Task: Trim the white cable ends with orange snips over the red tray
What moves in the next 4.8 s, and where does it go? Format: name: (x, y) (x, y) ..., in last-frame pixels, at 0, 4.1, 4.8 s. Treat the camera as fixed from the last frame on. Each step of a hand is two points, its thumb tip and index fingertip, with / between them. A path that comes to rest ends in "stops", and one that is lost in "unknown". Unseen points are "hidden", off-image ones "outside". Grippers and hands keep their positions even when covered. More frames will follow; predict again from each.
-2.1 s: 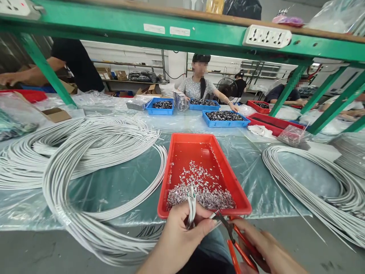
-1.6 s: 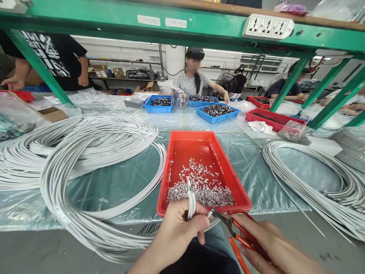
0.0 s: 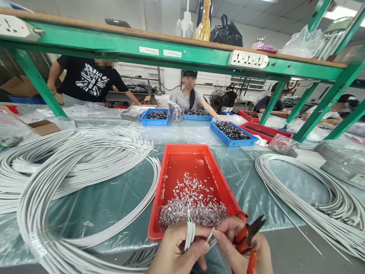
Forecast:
orange-handled snips: (248, 240) hidden (229, 193)
bundle of white cables: (190, 232) (193, 228) (187, 239)
left hand: (213, 240)/(218, 238) (206, 243)/(208, 251) (210, 239)/(216, 238)

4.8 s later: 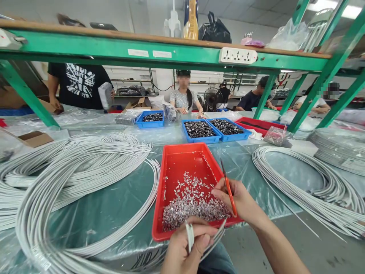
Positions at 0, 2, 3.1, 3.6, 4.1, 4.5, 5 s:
orange-handled snips: (228, 188) (237, 240) (240, 232) (237, 228) (233, 233) (227, 230) (230, 221)
bundle of white cables: (190, 236) (193, 239) (193, 229) (192, 221) (191, 218) (194, 221) (199, 222)
left hand: (213, 233)/(218, 232) (200, 245)/(201, 261) (211, 228)/(212, 242) (209, 221)/(213, 230) (207, 219)/(206, 225) (210, 219)/(212, 223) (209, 219)/(213, 221)
right hand: (211, 198)/(221, 195) (243, 247)/(228, 227) (212, 227)/(217, 231) (212, 221)/(216, 229) (214, 218)/(218, 237) (217, 221)/(219, 230) (215, 216)/(223, 229)

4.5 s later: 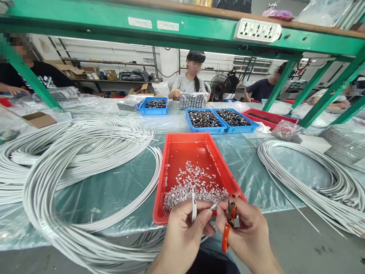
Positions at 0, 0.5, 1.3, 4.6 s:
orange-handled snips: (229, 221) (233, 213) (248, 220) (242, 251)
bundle of white cables: (194, 209) (200, 211) (200, 213) (211, 245)
left hand: (212, 209)/(214, 213) (210, 208)/(214, 211) (210, 211)/(211, 219) (213, 243)/(214, 263)
right hand: (219, 211)/(220, 221) (218, 207)/(225, 219) (224, 221)/(231, 230) (253, 264)/(232, 233)

